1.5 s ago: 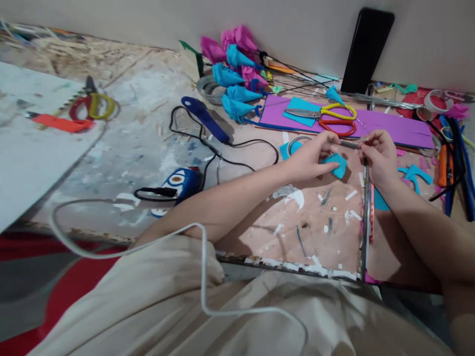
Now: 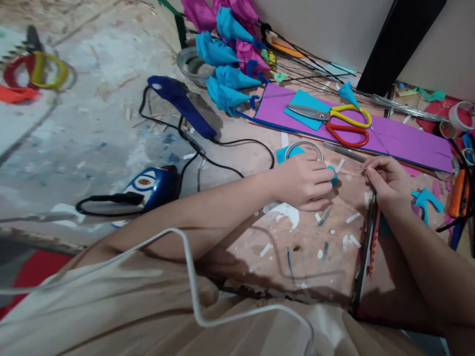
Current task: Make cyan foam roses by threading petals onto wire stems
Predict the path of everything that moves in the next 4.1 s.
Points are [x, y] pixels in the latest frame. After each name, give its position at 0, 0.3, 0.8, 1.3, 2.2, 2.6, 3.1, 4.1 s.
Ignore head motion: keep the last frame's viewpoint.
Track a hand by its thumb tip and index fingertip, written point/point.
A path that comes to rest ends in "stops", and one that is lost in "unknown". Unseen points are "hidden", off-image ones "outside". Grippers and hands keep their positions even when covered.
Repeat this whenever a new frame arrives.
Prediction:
cyan foam petal: [332, 176] [334, 174] [339, 178] [342, 181] stops
small white tape strip: hidden hidden [354, 183] [354, 187] [346, 186] stops
left hand: [329, 199]/[320, 191] [328, 189]/[321, 187] [336, 189]/[328, 190] [332, 204]/[333, 196] [331, 212]/[334, 196] [330, 209]/[333, 197] stops
right hand: [362, 168]/[367, 171] [363, 170]/[364, 172] [361, 174]/[358, 178] [358, 179]/[359, 186] [351, 177]/[352, 183] stops

